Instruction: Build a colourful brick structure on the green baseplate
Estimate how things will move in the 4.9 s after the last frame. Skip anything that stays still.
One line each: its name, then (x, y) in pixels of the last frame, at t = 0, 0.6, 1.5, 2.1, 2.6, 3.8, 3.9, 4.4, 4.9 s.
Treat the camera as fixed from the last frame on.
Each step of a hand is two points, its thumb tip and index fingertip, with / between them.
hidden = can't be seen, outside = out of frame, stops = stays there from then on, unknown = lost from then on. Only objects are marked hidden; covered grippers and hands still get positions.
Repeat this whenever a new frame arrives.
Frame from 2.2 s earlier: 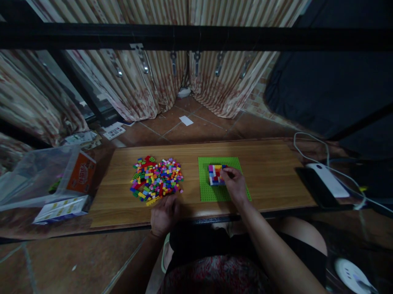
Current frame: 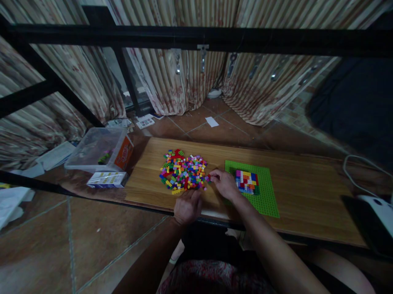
small purple brick: (208, 177) (206, 177) (249, 182) (242, 172) (238, 172) stops
left hand: (199, 198)/(201, 196) (198, 197)/(201, 194) (198, 196)/(200, 195) (198, 196)/(200, 194) (199, 196)/(201, 195) (199, 197)/(201, 195) (199, 197)/(201, 195) (197, 200)/(200, 201) (200, 203)/(201, 205)
right hand: (212, 177)/(208, 176) (208, 176)/(206, 178) (251, 187)/(246, 185) (248, 182)/(243, 169) (249, 180)/(239, 166) (246, 179)/(254, 172) (247, 179)/(254, 172) (247, 192)/(247, 183) (201, 189)/(196, 186)

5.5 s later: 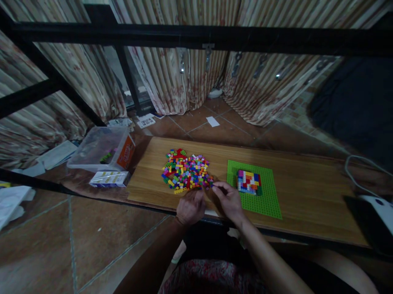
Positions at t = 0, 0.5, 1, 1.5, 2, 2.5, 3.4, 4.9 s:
small red brick: (212, 186) (249, 193) (255, 187) (249, 182) (249, 182) (249, 182) hidden hidden
right hand: (213, 188)/(211, 187) (252, 195)/(249, 194) (259, 190)/(254, 189) (252, 185)/(249, 186) (253, 185)/(249, 186) (253, 190)/(246, 186) (223, 199)/(217, 196) (209, 199)/(205, 201)

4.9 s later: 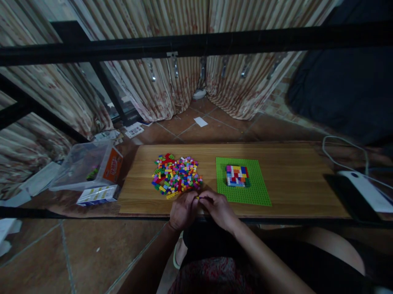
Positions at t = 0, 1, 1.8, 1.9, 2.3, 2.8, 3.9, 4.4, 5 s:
small yellow brick: (198, 198) (240, 178) (240, 178) (239, 178) (238, 178) (239, 177) hidden hidden hidden
left hand: (196, 201)/(198, 199) (196, 197)/(196, 198) (197, 198)/(196, 198) (197, 198)/(196, 198) (197, 198)/(196, 198) (197, 197)/(195, 197) (192, 196)/(192, 192) (188, 194)/(193, 189) (192, 191)/(194, 189)
right hand: (201, 199)/(198, 202) (243, 181)/(240, 180) (242, 180)/(238, 182) (242, 181)/(238, 183) (242, 183)/(236, 182) (241, 184)/(235, 182) (276, 199)/(269, 198) (269, 192)/(268, 195) (258, 175)/(257, 179)

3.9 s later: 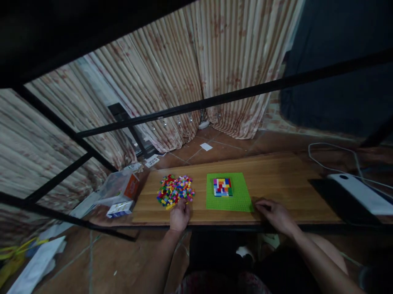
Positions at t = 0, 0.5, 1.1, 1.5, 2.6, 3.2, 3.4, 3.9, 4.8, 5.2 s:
left hand: (186, 206)/(187, 203) (183, 205)/(188, 201) (187, 203)/(189, 202) (186, 202)/(189, 201) (219, 190)/(223, 190) (221, 188)/(224, 188) (221, 188)/(223, 189) (220, 188)/(222, 190) (218, 187)/(220, 185) (221, 186)/(216, 187)
right hand: (257, 205)/(255, 206) (256, 201)/(258, 205) (244, 185)/(245, 190) (243, 184)/(243, 188) (243, 184)/(243, 187) (241, 184)/(240, 186) stops

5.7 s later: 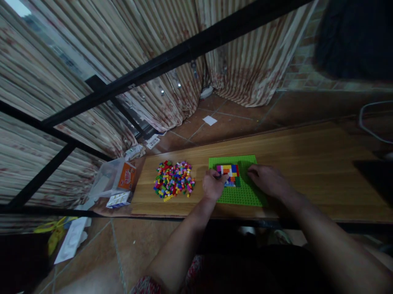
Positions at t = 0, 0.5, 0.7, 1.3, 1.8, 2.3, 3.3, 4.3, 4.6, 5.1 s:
small pink brick: hidden hidden hidden (187, 165) (224, 177) (224, 177) (224, 177) hidden hidden hidden
left hand: (227, 176)/(220, 177) (196, 170)/(196, 169) (190, 171)/(190, 167) (199, 172)/(199, 171) (226, 182)/(228, 181) (225, 182)/(227, 179) (225, 178)/(228, 180) (222, 192)/(221, 179) (216, 198)/(216, 186) (166, 204)/(166, 199)
right hand: (250, 173)/(249, 175) (252, 177)/(251, 179) (252, 177)/(251, 179) (251, 176)/(250, 179) (251, 176)/(249, 178) (251, 176)/(249, 178) (250, 176)/(249, 178) (245, 176)/(240, 169) (246, 175)/(243, 170) (246, 176)/(245, 173)

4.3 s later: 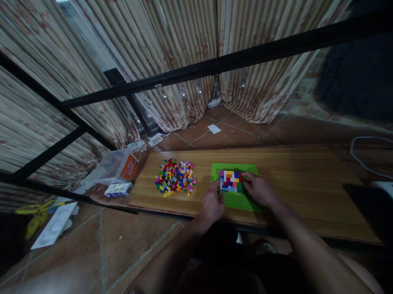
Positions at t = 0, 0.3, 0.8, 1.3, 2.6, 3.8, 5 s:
long yellow brick: (168, 194) (168, 194) (165, 195) (170, 193) (223, 182) (227, 183) (227, 183)
left hand: (221, 194)/(222, 181) (215, 199)/(216, 187) (166, 199)/(166, 194) (167, 196)/(168, 196) (223, 181)/(225, 182) (223, 182)/(224, 183) (161, 180)/(163, 178)
right hand: (244, 183)/(240, 176) (245, 182)/(242, 177) (245, 182)/(244, 181) (245, 182)/(242, 180) (244, 181)/(240, 180) (230, 180)/(236, 170) (236, 178)/(239, 173)

